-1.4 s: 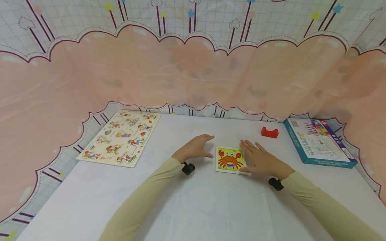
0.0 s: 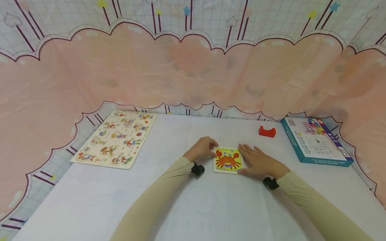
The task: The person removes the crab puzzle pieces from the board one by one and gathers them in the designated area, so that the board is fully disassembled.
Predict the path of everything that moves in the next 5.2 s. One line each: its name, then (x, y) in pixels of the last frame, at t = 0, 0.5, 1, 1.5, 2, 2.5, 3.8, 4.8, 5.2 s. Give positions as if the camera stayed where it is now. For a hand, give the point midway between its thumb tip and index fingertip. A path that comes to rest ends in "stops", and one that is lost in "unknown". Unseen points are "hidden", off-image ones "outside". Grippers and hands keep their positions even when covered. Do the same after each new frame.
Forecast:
red claw puzzle piece: (220, 153) (219, 152) (220, 152) (219, 152) (220, 152) (219, 152) (219, 151) (193, 132) (185, 129)
left hand: (214, 152) (213, 152) (214, 152) (214, 151) (214, 151) (214, 152) (213, 151) (188, 133) (180, 129)

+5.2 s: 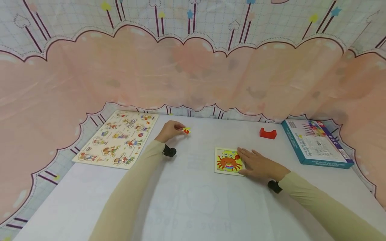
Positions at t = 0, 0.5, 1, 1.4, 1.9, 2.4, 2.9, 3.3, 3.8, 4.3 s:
left hand: (181, 131) (180, 130) (179, 129) (186, 127) (212, 155) (213, 159) (215, 159) (217, 159) stops

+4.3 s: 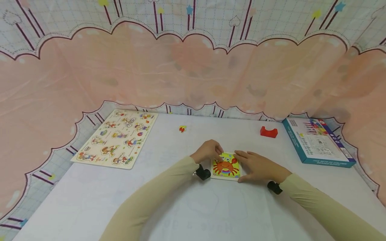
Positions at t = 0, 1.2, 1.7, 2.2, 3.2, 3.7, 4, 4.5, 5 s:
yellow crab eyes puzzle piece: (226, 157) (226, 157) (226, 156) (226, 156) (192, 121) (191, 126) stops
left hand: (219, 157) (219, 157) (220, 157) (220, 156) (188, 122) (185, 127) stops

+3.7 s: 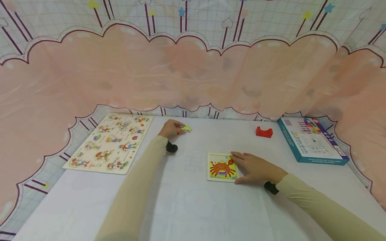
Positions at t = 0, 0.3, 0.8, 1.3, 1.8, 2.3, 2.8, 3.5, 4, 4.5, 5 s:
left hand: (181, 129) (182, 130) (182, 131) (182, 130) (196, 133) (220, 155) (223, 157) (223, 160) stops

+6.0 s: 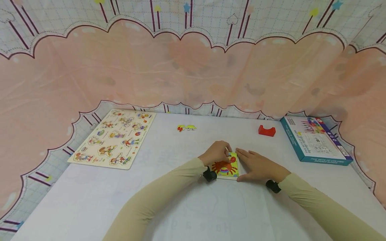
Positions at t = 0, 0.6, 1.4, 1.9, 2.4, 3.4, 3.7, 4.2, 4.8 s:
red claw puzzle piece: (233, 158) (233, 157) (213, 129) (203, 125) (201, 127) stops
left hand: (227, 157) (227, 157) (208, 130) (197, 125) (195, 128) (195, 126) (201, 130) (209, 161) (210, 165)

